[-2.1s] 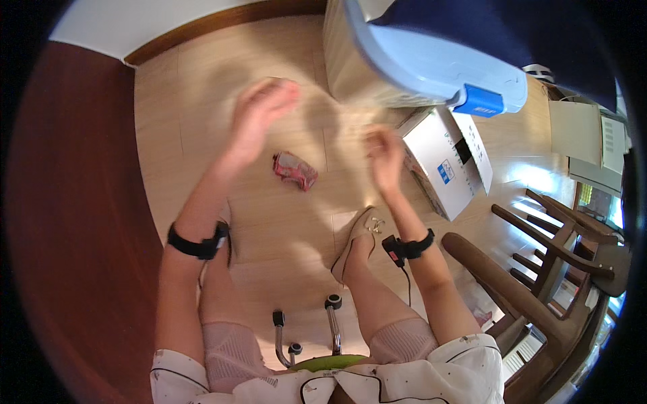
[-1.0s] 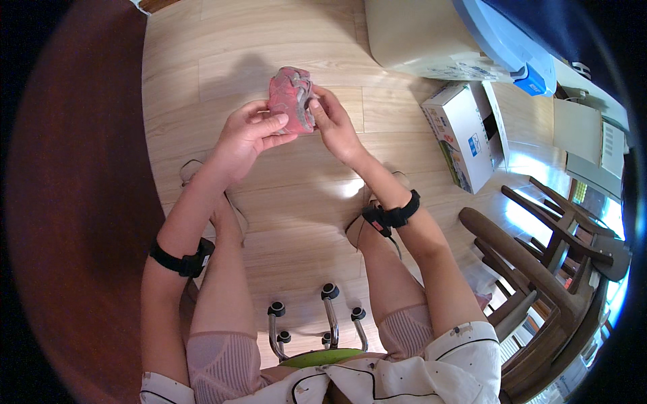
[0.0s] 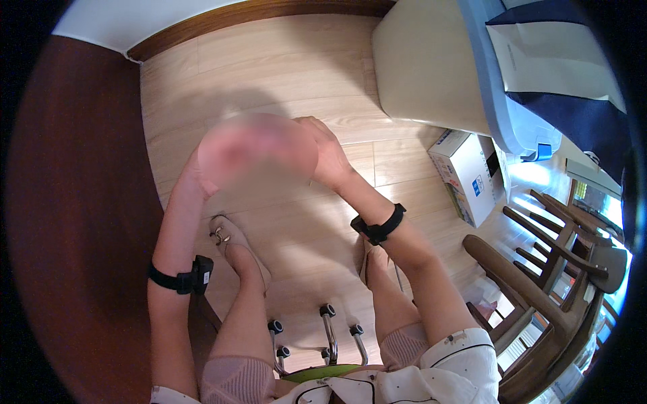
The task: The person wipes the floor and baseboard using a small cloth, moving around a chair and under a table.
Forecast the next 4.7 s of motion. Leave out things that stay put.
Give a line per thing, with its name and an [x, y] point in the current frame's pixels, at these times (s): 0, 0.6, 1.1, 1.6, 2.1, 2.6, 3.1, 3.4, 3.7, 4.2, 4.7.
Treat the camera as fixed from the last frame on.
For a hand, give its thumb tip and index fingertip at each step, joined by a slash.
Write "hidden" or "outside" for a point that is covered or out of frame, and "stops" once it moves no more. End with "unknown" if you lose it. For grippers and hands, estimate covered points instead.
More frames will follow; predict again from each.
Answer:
pink and grey cloth: [265, 136] [348, 41] [341, 1] [172, 31] [126, 59] [279, 11] [234, 26] [171, 48] [146, 60] [141, 63] [147, 125]
left hand: [243, 134]/[257, 131] [189, 159]/[162, 126] [196, 179]/[165, 142] [202, 179]/[169, 145] [204, 162]/[173, 142] [202, 180]/[171, 143] [200, 178]/[170, 143] [202, 177]/[172, 143] [204, 175]/[173, 142] [201, 174]/[175, 144] [208, 180]/[177, 144]
right hand: [284, 149]/[282, 125] [349, 50]/[359, 49] [343, 16]/[359, 4] [191, 52]/[194, 35] [145, 70]/[143, 59] [305, 34]/[308, 28] [252, 45]/[256, 42] [178, 67]/[180, 65] [151, 76]/[152, 78] [161, 69]/[159, 68] [174, 123]/[163, 124]

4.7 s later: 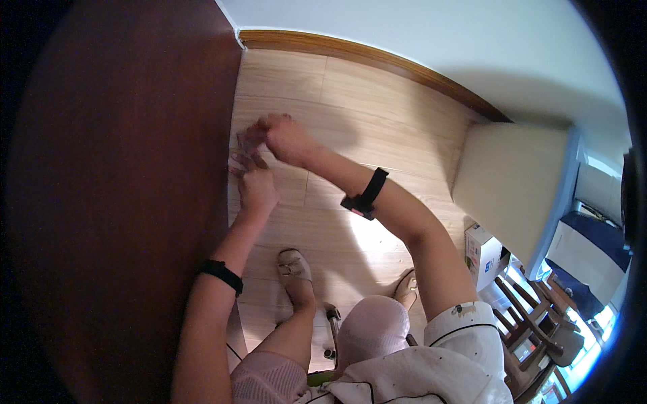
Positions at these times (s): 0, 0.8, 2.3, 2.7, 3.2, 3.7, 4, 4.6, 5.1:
pink and grey cloth: [251, 138] [317, 95] [381, 90] [356, 181] [349, 194] [421, 122] [352, 235] [373, 196] [439, 128]
left hand: [276, 198]/[252, 151] [268, 194]/[243, 144] [268, 195]/[242, 145] [262, 193]/[239, 144] [259, 193]/[236, 143] [259, 193]/[236, 143] [257, 191]/[237, 141] [247, 185]/[230, 150] [242, 226]/[239, 209]
right hand: [264, 132]/[248, 127] [335, 103]/[320, 90] [382, 111]/[376, 97] [369, 182]/[361, 170] [359, 207]/[345, 196] [422, 136]/[417, 121] [367, 234]/[356, 229] [383, 205]/[376, 193] [442, 141]/[443, 122]

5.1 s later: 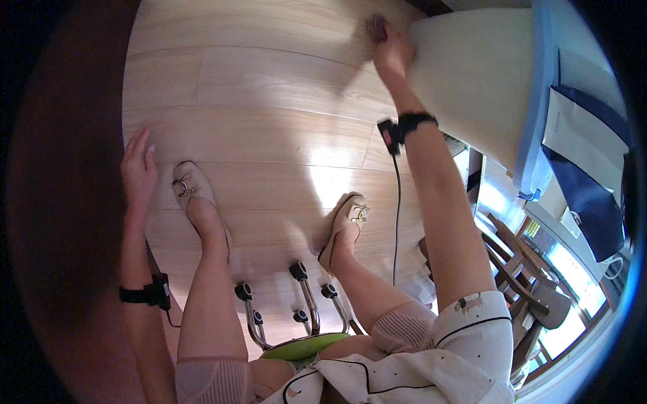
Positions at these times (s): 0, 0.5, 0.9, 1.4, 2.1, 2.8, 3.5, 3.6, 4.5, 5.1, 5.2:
pink and grey cloth: [378, 30] [286, 113] [239, 103] [322, 7] [179, 20] [157, 7] [206, 184] [172, 139] [231, 69] [291, 114] [313, 72]
left hand: [148, 147]/[146, 128] [142, 179]/[143, 162] [139, 191]/[139, 175] [127, 202]/[128, 184] [125, 209]/[125, 187] [128, 199]/[130, 178] [106, 192]/[109, 176] [110, 197]/[112, 183] [149, 181]/[149, 161] [191, 172]/[191, 139] [193, 172]/[193, 139]
right hand: [383, 44]/[384, 24] [310, 123]/[291, 107] [259, 117]/[240, 105] [324, 24]/[320, 6] [186, 34]/[178, 25] [167, 15]/[163, 2] [208, 186]/[199, 188] [185, 136]/[173, 137] [252, 76]/[237, 68] [309, 124]/[299, 112] [324, 88]/[318, 73]

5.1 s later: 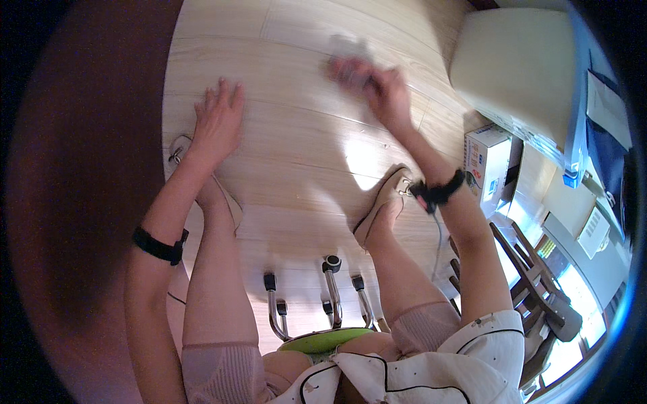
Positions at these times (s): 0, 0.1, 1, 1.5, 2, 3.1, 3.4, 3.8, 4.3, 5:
pink and grey cloth: [352, 74] [379, 38] [435, 91] [344, 147] [365, 149] [317, 188] stops
plastic storage bin with blue lid: [531, 79] [531, 79] [531, 79] [531, 79] [531, 79] [531, 79] [531, 79] [531, 79] [551, 122] [528, 79]
left hand: [232, 120]/[239, 84] [233, 121]/[240, 86] [234, 124]/[237, 76] [232, 121]/[237, 78] [230, 117]/[235, 75] [220, 114]/[226, 77] [239, 104]/[240, 82] [546, 113]/[529, 92] [563, 115]/[551, 109] [526, 27]/[501, 24]
right hand: [369, 87]/[360, 73] [387, 56]/[383, 40] [428, 105]/[429, 90] [360, 156]/[352, 148] [375, 164]/[372, 152] [355, 154]/[351, 143] [435, 137]/[438, 132] [526, 148]/[534, 153] [551, 174]/[561, 166] [535, 167]/[551, 138]

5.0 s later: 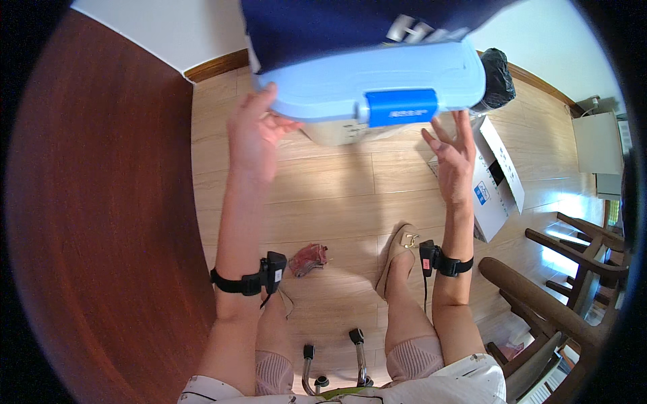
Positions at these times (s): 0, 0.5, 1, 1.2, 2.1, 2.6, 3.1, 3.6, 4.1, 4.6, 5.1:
plastic storage bin with blue lid: [364, 86] [289, 86] [217, 103] [196, 113] [210, 95] stops
white cardboard box: [487, 182] [487, 182] [487, 182] [487, 182] [487, 182] [472, 176] [474, 173] [409, 80] [334, 33] [327, 36] [327, 36]
left hand: [271, 86]/[280, 92] [166, 110]/[176, 102] [120, 138]/[127, 131] [113, 147]/[119, 141] [267, 140]/[274, 140] [334, 208]/[322, 166] [337, 212]/[326, 166] [331, 201]/[326, 170] [335, 193]/[328, 176] [334, 205]/[327, 177] [332, 209]/[326, 179]
right hand: [438, 144]/[457, 101] [333, 170]/[366, 97] [258, 187]/[267, 113] [234, 194]/[230, 126] [457, 190]/[462, 186] [493, 214]/[487, 214] [497, 216]/[498, 216] [452, 92]/[475, 63] [380, 16]/outside [470, 99]/[482, 96] [486, 109]/[483, 109]

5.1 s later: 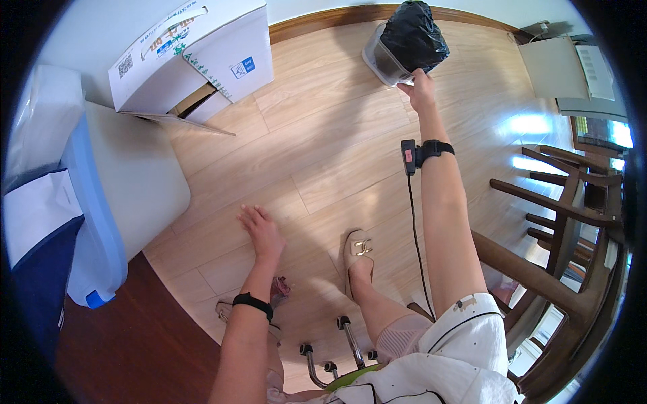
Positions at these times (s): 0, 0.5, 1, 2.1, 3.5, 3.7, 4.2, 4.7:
pink and grey cloth: [280, 289] [280, 289] [280, 289] [312, 148] [244, 294] [204, 197] [214, 295] [201, 309]
small trash can with black liner: [406, 45] [338, 46] [290, 68] stops
left hand: [273, 234]/[255, 208] [272, 236]/[254, 209] [267, 227]/[256, 206] [227, 275]/[199, 257] [210, 291]/[191, 280] [208, 298]/[199, 288] [196, 324]/[191, 315] [196, 332]/[191, 323]
right hand: [412, 69]/[408, 69] [339, 64]/[338, 64] [287, 158]/[286, 152] [321, 161]/[322, 151] [253, 282]/[240, 280] [219, 203]/[211, 196] [221, 283]/[212, 283] [208, 295]/[198, 298]

